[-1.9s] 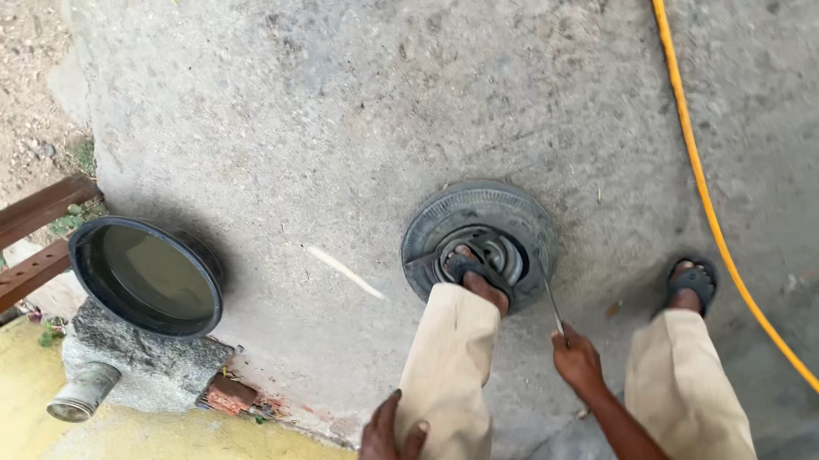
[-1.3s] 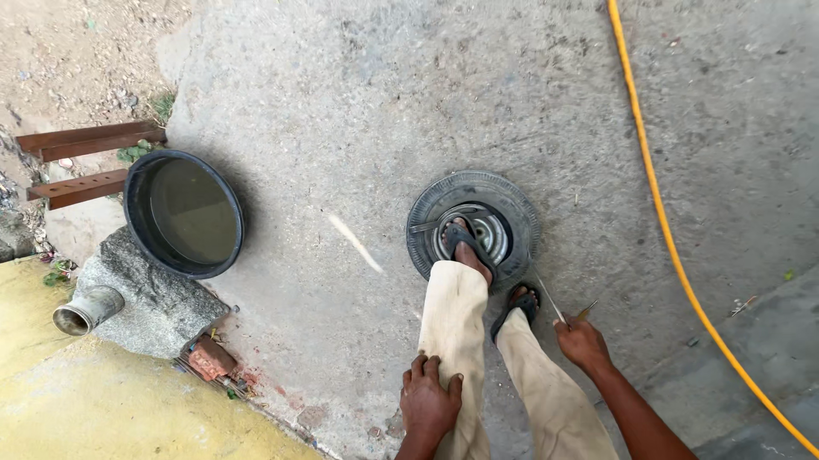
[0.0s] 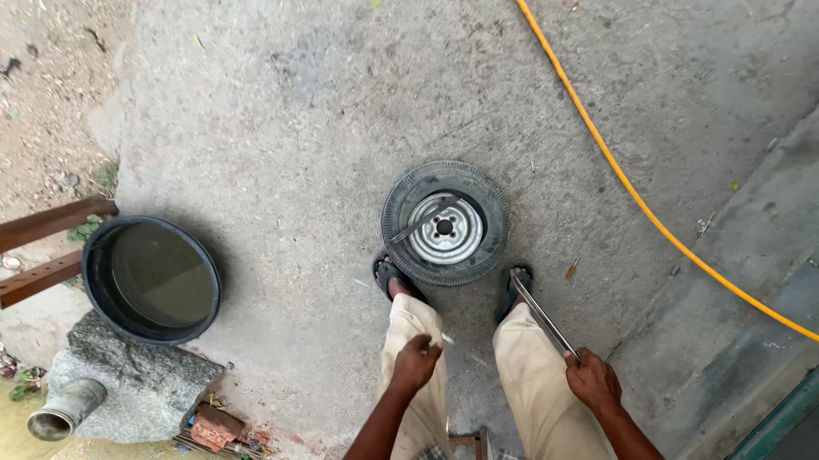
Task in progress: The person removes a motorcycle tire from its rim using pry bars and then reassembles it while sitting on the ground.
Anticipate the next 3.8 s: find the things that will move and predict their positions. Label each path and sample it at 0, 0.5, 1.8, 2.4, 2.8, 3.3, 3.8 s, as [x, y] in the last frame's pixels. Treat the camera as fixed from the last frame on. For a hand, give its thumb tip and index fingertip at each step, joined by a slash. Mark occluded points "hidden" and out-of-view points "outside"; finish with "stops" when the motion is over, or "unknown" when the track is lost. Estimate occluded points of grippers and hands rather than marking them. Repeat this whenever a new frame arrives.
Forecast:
straight shiny pry bar: [548, 322] [502, 255] [496, 267] [457, 244] [469, 297] [469, 296] [468, 306]
left hand: [439, 346]/[427, 338] [510, 257]/[490, 265] [500, 260]/[496, 263] [467, 243]/[463, 243] [477, 291]/[464, 287] [479, 288]/[460, 284] [465, 304]/[449, 289]
right hand: [566, 350]/[573, 357] [525, 278]/[529, 289] [508, 278]/[500, 286] [450, 222]/[441, 225] [466, 322]/[461, 327] [481, 316]/[475, 334] [480, 310]/[467, 322]

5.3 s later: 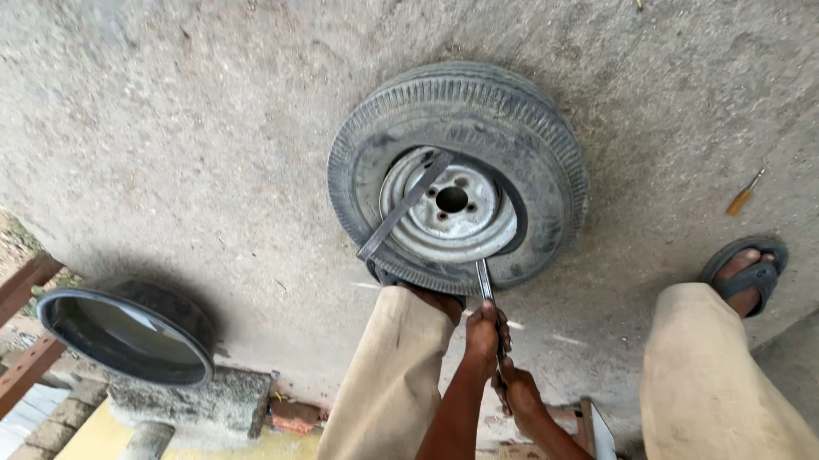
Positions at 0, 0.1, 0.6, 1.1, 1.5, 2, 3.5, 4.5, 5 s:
small tire on silver rim: [456, 185] [456, 185] [456, 185] [456, 185] [456, 185] [456, 185] [454, 207] [538, 244] [462, 210]
straight shiny pry bar: [494, 332] [499, 347] [515, 357] [417, 316] [483, 330] [568, 309] [644, 356] [675, 303] [634, 300]
dark pry bar with looped end: [406, 206] [406, 206] [406, 206] [406, 206] [405, 219] [380, 183] [634, 9] stops
left hand: [490, 304]/[504, 326] [490, 301]/[503, 323] [503, 293]/[517, 317] [411, 285]/[438, 294] [381, 265]/[358, 251] [323, 216]/[328, 207] [485, 167]/[456, 170] [403, 276]/[438, 231] [371, 151]/[386, 142]
right hand: [510, 368]/[500, 399] [507, 360]/[496, 392] [527, 371]/[509, 395] [451, 278]/[436, 289] [471, 361]/[469, 372] [591, 357]/[603, 336] [666, 379]/[666, 372] [680, 338]/[683, 320] [684, 340]/[676, 330]

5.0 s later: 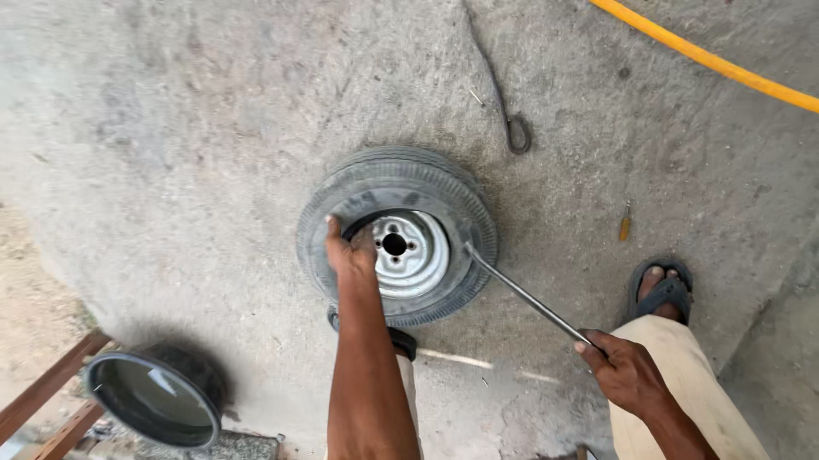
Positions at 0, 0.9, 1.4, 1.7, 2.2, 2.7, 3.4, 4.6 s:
straight shiny pry bar: [540, 307] [494, 265] [496, 258] [494, 285] [414, 317] [434, 338] [442, 349] [400, 209]
left hand: [321, 197]/[339, 190] [501, 252]/[480, 266] [498, 265]/[490, 269] [497, 297]/[490, 298] [455, 262]/[448, 270] [444, 325]/[431, 323] [447, 328]/[425, 315] [342, 221]/[296, 206]
right hand: [576, 336]/[579, 331] [531, 284]/[548, 300] [525, 289]/[531, 298] [515, 324]/[514, 344] [411, 312]/[402, 320] [434, 382]/[431, 390] [462, 380]/[449, 402] [426, 213]/[449, 144]

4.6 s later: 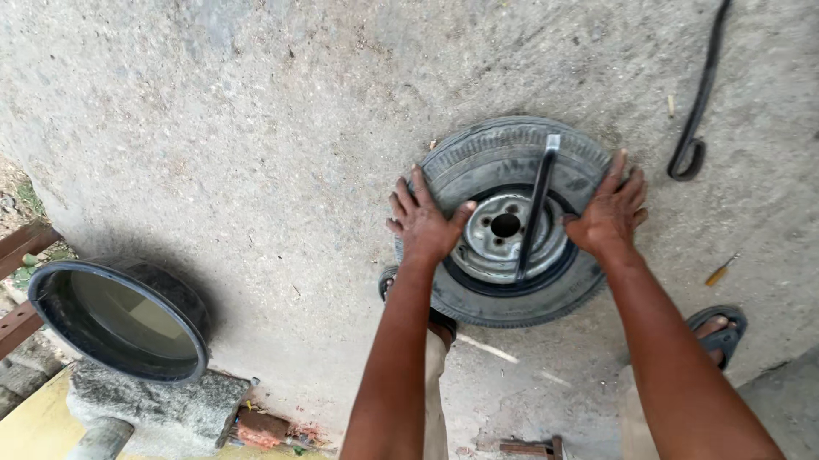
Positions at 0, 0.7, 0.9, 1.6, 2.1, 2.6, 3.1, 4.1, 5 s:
small tire on silver rim: [512, 222] [519, 210] [518, 218] [527, 215] [551, 202] [543, 224] [531, 243] [543, 226] [539, 228]
straight shiny pry bar: [537, 207] [537, 207] [537, 207] [537, 207] [537, 207] [574, 198] [752, 178] [740, 206] [740, 206]
left hand: [472, 197]/[411, 162] [477, 205]/[425, 156] [477, 213]/[425, 164] [478, 212]/[417, 163] [500, 197]/[431, 144] [500, 199]/[427, 140] [484, 215]/[414, 157] [478, 237]/[415, 165] [472, 230]/[424, 152]
right hand: [561, 212]/[630, 144] [576, 216]/[640, 150] [577, 222]/[642, 154] [581, 211]/[650, 140] [603, 188]/[690, 105] [560, 217]/[583, 202] [787, 182]/[793, 172] [497, 242]/[496, 233] [488, 250]/[507, 214]

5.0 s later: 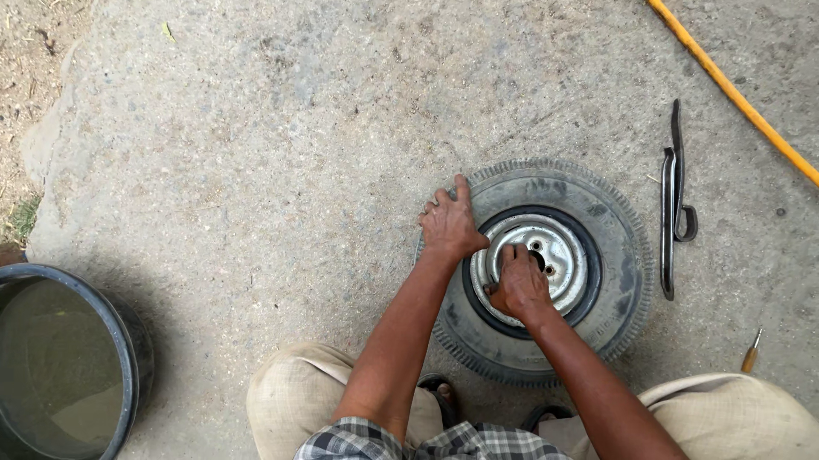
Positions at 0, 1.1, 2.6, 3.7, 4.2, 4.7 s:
small tire on silver rim: [534, 271] [548, 262] [538, 260] [566, 270] [560, 240] [552, 227]
left hand: [481, 251]/[452, 179] [512, 206]/[551, 138] [419, 200]/[439, 214] [503, 239]/[506, 223] [509, 235]/[488, 201] [499, 235]/[485, 205]
right hand: [488, 292]/[506, 256] [506, 293]/[519, 253] [481, 267]/[506, 248] [591, 238]/[567, 229] [635, 245]/[592, 244] [626, 235]/[587, 240]

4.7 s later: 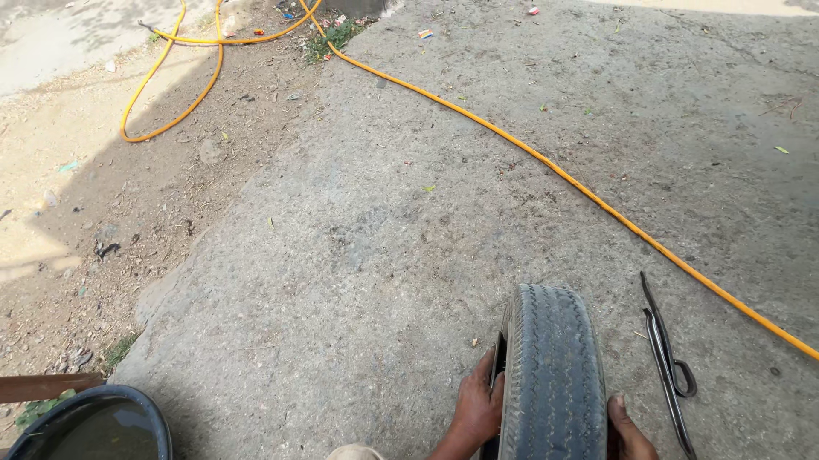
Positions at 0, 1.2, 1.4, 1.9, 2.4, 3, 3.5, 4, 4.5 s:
small tire on silver rim: [550, 377] [525, 382] [514, 385] [520, 384] [514, 386] [506, 394] [492, 387] [503, 382] [575, 427]
left hand: [502, 374]/[491, 351] [480, 363]/[470, 349] [485, 350]/[477, 346] [486, 332]/[472, 335] [487, 336]/[469, 345] [467, 351]/[463, 353] [461, 345]/[450, 361] [455, 323]/[459, 334] [502, 381]/[465, 351]
right hand: [617, 390]/[590, 400] [571, 402]/[548, 396] [558, 403]/[531, 392] [543, 408]/[514, 388] [532, 428]/[502, 402] [531, 443]/[498, 407] [519, 433]/[486, 419] [513, 422]/[489, 398] [528, 352]/[530, 365]

